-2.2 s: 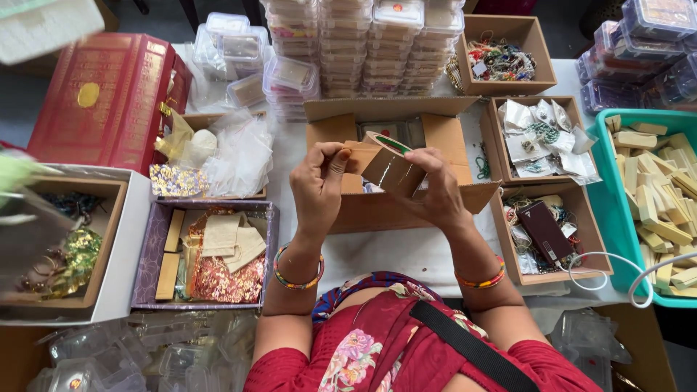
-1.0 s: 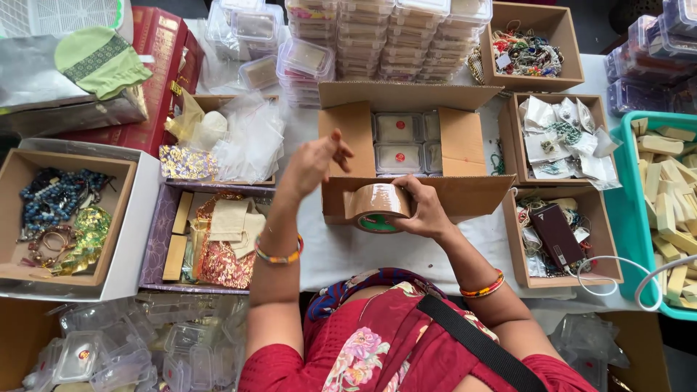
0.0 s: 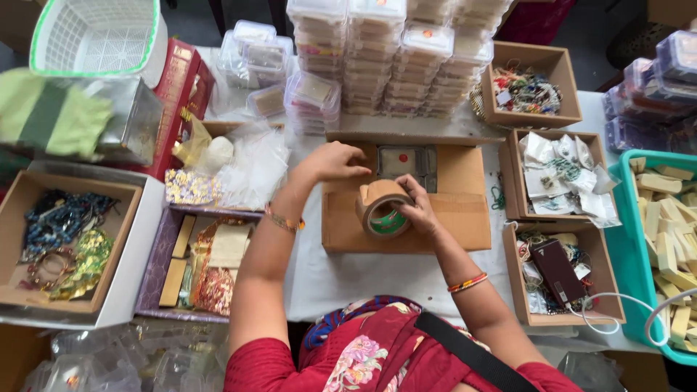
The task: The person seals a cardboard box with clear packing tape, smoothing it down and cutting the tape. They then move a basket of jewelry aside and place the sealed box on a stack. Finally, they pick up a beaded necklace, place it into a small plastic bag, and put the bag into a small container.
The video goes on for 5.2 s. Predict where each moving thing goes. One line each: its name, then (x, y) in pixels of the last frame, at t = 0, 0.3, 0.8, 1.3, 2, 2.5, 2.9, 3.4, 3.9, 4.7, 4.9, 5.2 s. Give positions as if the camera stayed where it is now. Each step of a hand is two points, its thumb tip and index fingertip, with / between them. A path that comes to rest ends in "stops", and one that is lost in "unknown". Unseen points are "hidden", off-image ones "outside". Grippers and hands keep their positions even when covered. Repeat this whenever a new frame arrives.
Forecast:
brown packing tape roll: (384, 208) (386, 210) (385, 200) (381, 159) (376, 164) (370, 163) (373, 164) (364, 166) (365, 171) (356, 172) (362, 173) (362, 174)
left hand: (370, 164)/(368, 156) (358, 157)/(359, 124) (355, 197)/(354, 174) (355, 194)/(354, 178) (362, 189)/(355, 182) (362, 189)/(344, 186) (363, 188)/(347, 185) (337, 164)/(329, 172) (331, 166)/(330, 178) (318, 176)/(320, 181) (313, 175)/(317, 181) (312, 176)/(317, 183)
right hand: (396, 204)/(394, 187) (395, 205)/(396, 189) (391, 199)/(395, 176) (390, 155)/(398, 144) (381, 168)/(383, 132) (382, 176)/(386, 140) (382, 170)/(393, 138) (376, 173)/(384, 142) (374, 178)/(384, 141) (367, 186)/(372, 167) (375, 185)/(380, 166) (373, 190)/(377, 166)

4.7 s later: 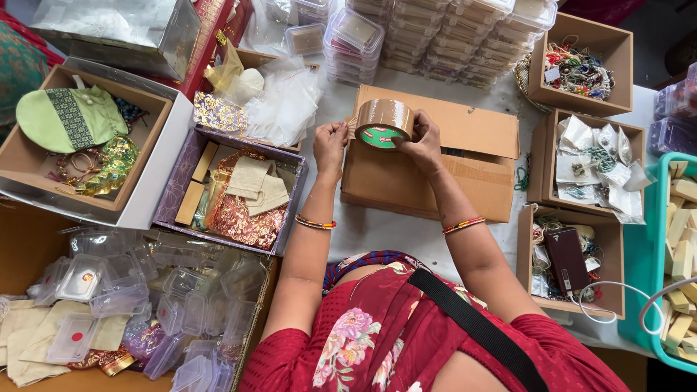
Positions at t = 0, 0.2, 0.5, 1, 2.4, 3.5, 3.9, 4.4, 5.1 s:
brown packing tape roll: (383, 124) (389, 126) (388, 127) (385, 130) (396, 128) (397, 128) (395, 131) (410, 131) (464, 141)
left hand: (343, 123)/(344, 129) (338, 121)/(341, 128) (337, 124)/(341, 132) (339, 128)/(340, 139) (339, 128)/(337, 138) (351, 135)/(328, 118) (363, 137)/(355, 112) (372, 149)/(366, 122) (385, 162)/(367, 118)
right hand: (393, 139)/(402, 120) (402, 139)/(410, 120) (399, 142)/(408, 118) (395, 142)/(403, 124) (404, 139)/(413, 121) (403, 139)/(411, 121) (402, 141)/(409, 122) (415, 138)/(422, 108) (467, 159)/(473, 119)

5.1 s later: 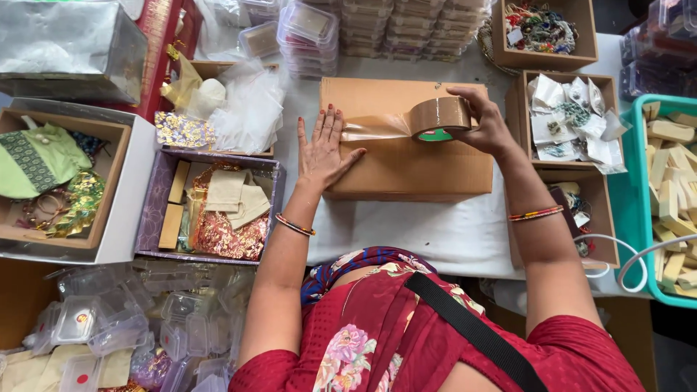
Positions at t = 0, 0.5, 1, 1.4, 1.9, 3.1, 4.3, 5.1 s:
brown packing tape roll: (439, 119) (444, 119) (441, 125) (441, 123) (464, 125) (502, 120) (523, 118) (530, 130)
left hand: (363, 152)/(337, 110) (365, 150)/(338, 108) (383, 157)/(358, 105) (412, 165)/(390, 100) (408, 170)/(387, 116) (410, 155)/(403, 104) (478, 157)/(495, 117) (485, 146)/(487, 119)
right hand: (444, 136)/(444, 94) (456, 126)/(460, 109) (444, 138)/(456, 117) (445, 136)/(460, 114) (464, 132)/(472, 107) (499, 119)/(504, 119) (501, 133)/(501, 121) (514, 135)/(511, 120)

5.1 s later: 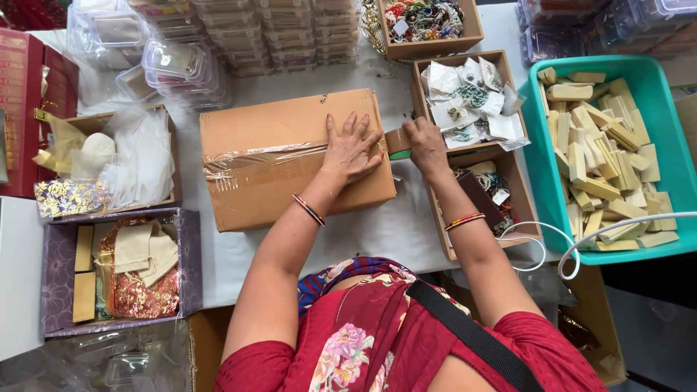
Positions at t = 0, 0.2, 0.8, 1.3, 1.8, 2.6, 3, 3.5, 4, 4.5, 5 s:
brown packing tape roll: (401, 143) (395, 156) (407, 174) (407, 174) (407, 174) (407, 174) (407, 174) (407, 174) (407, 174) (407, 174) (382, 186)
cardboard shipping box: (297, 159) (297, 159) (297, 159) (297, 159) (311, 160) (302, 160) (309, 159) (300, 165) (300, 165) (276, 174) (267, 164)
left hand: (382, 157)/(379, 130) (386, 157)/(389, 127) (381, 164)/(375, 112) (361, 139)/(341, 107) (271, 150)/(220, 132) (191, 154)/(201, 152) (219, 141)/(197, 143) (381, 156)/(377, 126) (385, 162)/(385, 133) (363, 178)/(365, 155) (368, 155)/(364, 149)
right hand: (414, 137)/(406, 124) (398, 142)/(392, 131) (384, 138)/(393, 117) (373, 144)/(371, 130) (373, 143)/(371, 132) (370, 139)/(369, 129) (371, 139)/(369, 127) (383, 133)/(378, 124) (394, 132)/(386, 124) (376, 153)/(369, 142) (371, 153)/(367, 141)

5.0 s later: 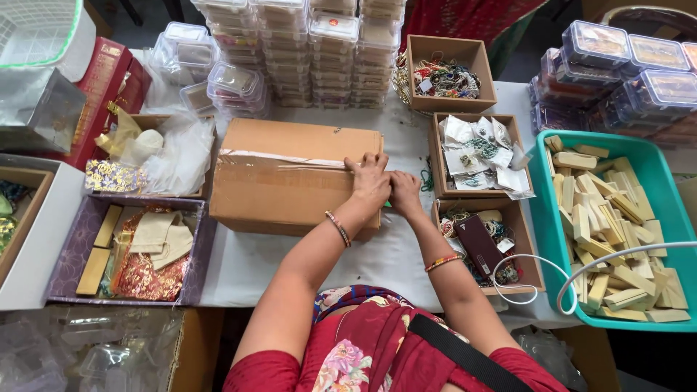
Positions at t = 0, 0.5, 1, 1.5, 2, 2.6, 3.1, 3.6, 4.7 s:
brown packing tape roll: (396, 199) (399, 197) (398, 193) (398, 197) (402, 226) (391, 227) stops
left hand: (386, 181)/(382, 176) (386, 172)/(384, 167) (384, 176)/(381, 171) (388, 177)/(385, 171) (388, 171)/(386, 160) (375, 136)/(357, 119) (249, 148)/(219, 157) (217, 154)/(211, 164) (263, 140)/(247, 117)
right hand: (388, 182)/(386, 171) (387, 183)/(386, 178) (386, 185)/(384, 180) (392, 190)/(393, 186) (390, 241)/(387, 225) (407, 179)/(406, 173) (362, 166)/(376, 156) (357, 173)/(358, 171) (398, 106)/(424, 111)

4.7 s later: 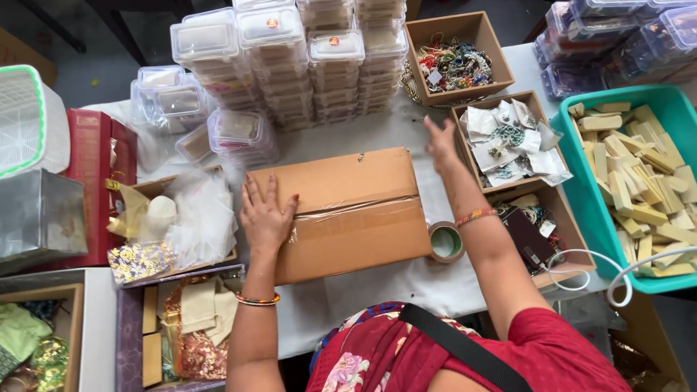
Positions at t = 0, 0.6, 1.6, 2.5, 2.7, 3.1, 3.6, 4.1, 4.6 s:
cardboard tray of colorful bead jewelry: (457, 59) (451, 64) (332, 134) outside outside outside (2, 344) hidden hidden
ornate plate of pearl necklaces: (411, 82) (411, 82) (411, 82) (411, 82) (411, 82) (411, 82) (411, 82) (411, 82) (433, 56)
left hand: (296, 198)/(271, 176) (294, 198)/(270, 177) (253, 256)/(206, 232) outside outside outside (19, 363)/outside (284, 200)/(244, 188) (287, 202)/(249, 188)
right hand: (422, 121)/(446, 117) (430, 110)/(437, 95) (364, 241)/(363, 231) outside (221, 361)/(179, 346) (260, 320)/(234, 293) (353, 189)/(352, 163) (408, 101)/(405, 108) (408, 94)/(410, 90)

